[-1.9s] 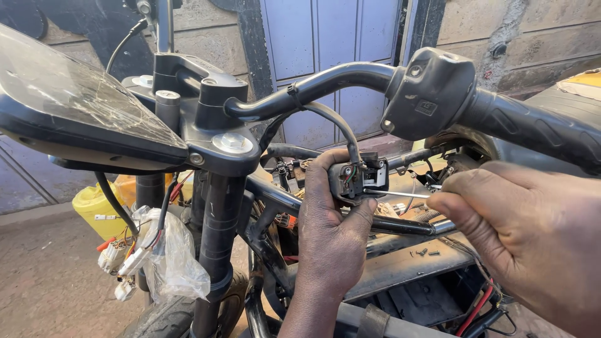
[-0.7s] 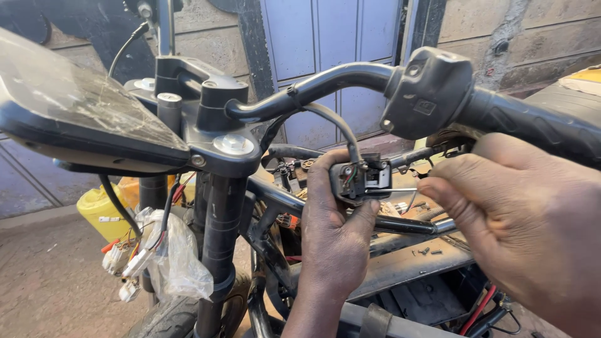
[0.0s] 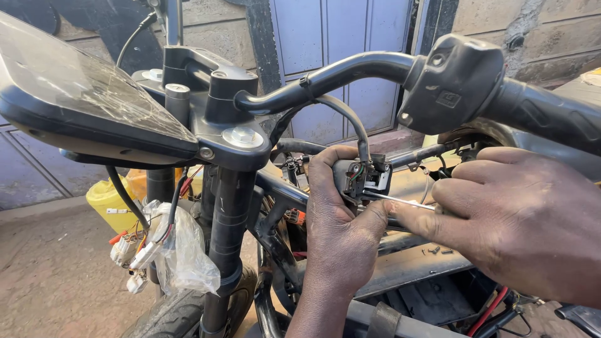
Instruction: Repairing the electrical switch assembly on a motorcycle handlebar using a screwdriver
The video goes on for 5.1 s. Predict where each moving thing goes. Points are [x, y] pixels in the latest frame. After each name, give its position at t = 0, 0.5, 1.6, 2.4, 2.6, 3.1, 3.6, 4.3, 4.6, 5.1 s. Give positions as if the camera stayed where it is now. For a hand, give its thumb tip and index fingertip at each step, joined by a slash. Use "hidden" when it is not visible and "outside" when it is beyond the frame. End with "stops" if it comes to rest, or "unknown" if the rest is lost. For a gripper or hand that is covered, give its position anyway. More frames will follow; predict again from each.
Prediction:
black handlebar switch housing with cable: [362, 180] [368, 179] [379, 182] [391, 178] [395, 178] [397, 172] [386, 171] [383, 163] [394, 175] [389, 184]
screwdriver with dark handle: [436, 209] [430, 201] [467, 275] [453, 262] [448, 258] [429, 241] [414, 235] [467, 212] [464, 214] [449, 211]
left hand: [383, 206]/[360, 153] [389, 203]/[362, 153] [362, 181]/[364, 151] [373, 184]/[370, 150] [375, 183]/[375, 152] [369, 174]/[381, 143] [358, 176]/[369, 139] [407, 196]/[365, 131] [435, 207]/[374, 129] [424, 218]/[380, 152]
right hand: [435, 220]/[409, 211] [421, 213]/[392, 198] [470, 280]/[449, 262] unknown

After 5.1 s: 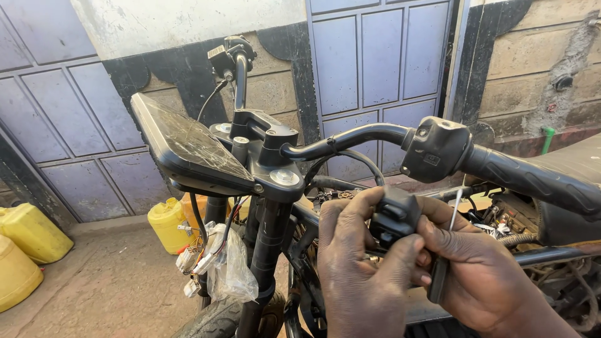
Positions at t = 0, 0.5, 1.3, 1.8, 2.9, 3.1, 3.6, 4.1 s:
black handlebar switch housing with cable: [394, 216] [384, 215] [394, 215] [386, 215] [374, 210] [372, 208] [373, 204] [386, 216]
screwdriver with dark handle: [447, 242] hidden hidden hidden hidden hidden hidden outside
left hand: [413, 241]/[383, 193] [362, 231]/[360, 199] [375, 224]/[373, 190] [371, 224]/[387, 214] [367, 215]/[368, 202] [368, 217]/[365, 192] [369, 222]/[349, 188] [366, 217]/[373, 196]
right hand: [425, 227]/[407, 205] [397, 244]/[373, 224] [417, 217]/[410, 189] [404, 211]/[385, 197] [385, 211]/[365, 191] [383, 211]/[355, 197] [380, 208]/[386, 215] [544, 302]/[519, 317]

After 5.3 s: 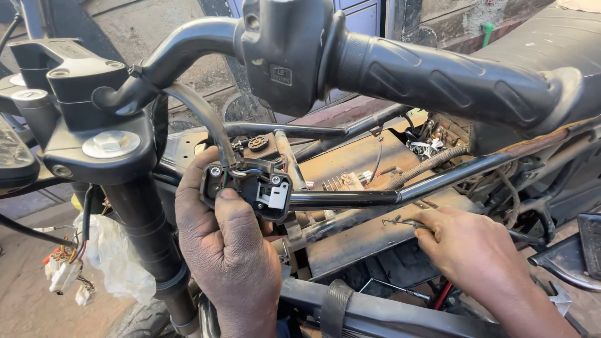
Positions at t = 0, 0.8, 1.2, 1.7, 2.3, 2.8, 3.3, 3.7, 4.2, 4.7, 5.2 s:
black handlebar switch housing with cable: [247, 189] [247, 191] [246, 189] [249, 193] [248, 194] [247, 191] [232, 193] [219, 194] [223, 190] [244, 186] [243, 180]
screwdriver with dark handle: [420, 223] [413, 224] [443, 203] [392, 232] [383, 231] hidden hidden hidden [284, 196] [296, 208] [286, 210]
left hand: [226, 196]/[215, 154] [225, 195]/[215, 155] [224, 195]/[218, 156] [224, 201]/[218, 159] [220, 201]/[212, 155] [223, 199]/[206, 152] [219, 211]/[202, 156] [234, 233]/[200, 157] [245, 223]/[213, 162] [247, 221]/[238, 153] [245, 221]/[238, 145]
right hand: [421, 231]/[421, 225] [421, 232]/[406, 222] [440, 212]/[437, 197] [398, 237]/[404, 234] [397, 232]/[398, 235] [387, 234]/[386, 235] [296, 199]/[291, 191] [251, 194]/[245, 185] [261, 192]/[242, 174] [248, 200]/[238, 189] [257, 197]/[233, 197]

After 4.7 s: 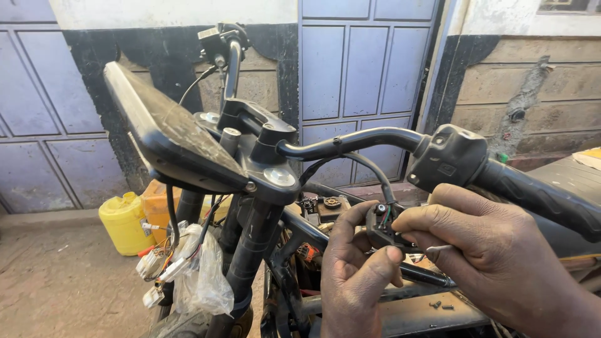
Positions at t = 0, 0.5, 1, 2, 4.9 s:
black handlebar switch housing with cable: [388, 228] [384, 224] [385, 224] [416, 220] [394, 215]
screwdriver with dark handle: [447, 247] [429, 249] [421, 257] hidden hidden
left hand: [396, 251]/[379, 205] [391, 251]/[376, 200] [394, 252]/[376, 200] [402, 245]/[389, 206] [407, 239]/[385, 194]
right hand: [412, 235]/[395, 228] [405, 237]/[387, 232] [407, 237]/[385, 228] outside/[443, 309] unknown

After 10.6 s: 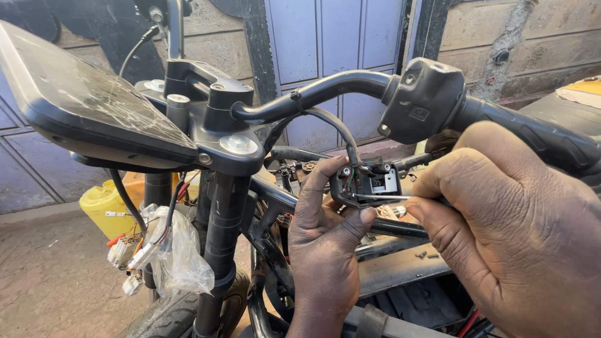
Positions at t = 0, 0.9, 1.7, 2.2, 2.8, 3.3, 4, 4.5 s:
black handlebar switch housing with cable: [365, 184] [372, 186] [370, 182] [370, 184] [365, 188] [333, 194] stops
screwdriver with dark handle: [419, 198] [437, 212] [401, 234] [399, 239] [492, 284] [508, 266] [485, 264] [466, 270]
left hand: [380, 211]/[345, 163] [372, 213]/[342, 155] [379, 209]/[343, 159] [376, 214]/[342, 161] [389, 218]/[344, 161] [419, 277]/[429, 276] [411, 272]/[410, 274] [408, 278]/[412, 262]
right hand: [416, 201]/[421, 197] [434, 219]/[434, 200] [391, 245]/[378, 244] [390, 258]/[380, 252] [501, 294]/[485, 297] [519, 277]/[499, 266] [494, 275]/[477, 265] [462, 277]/[446, 263]

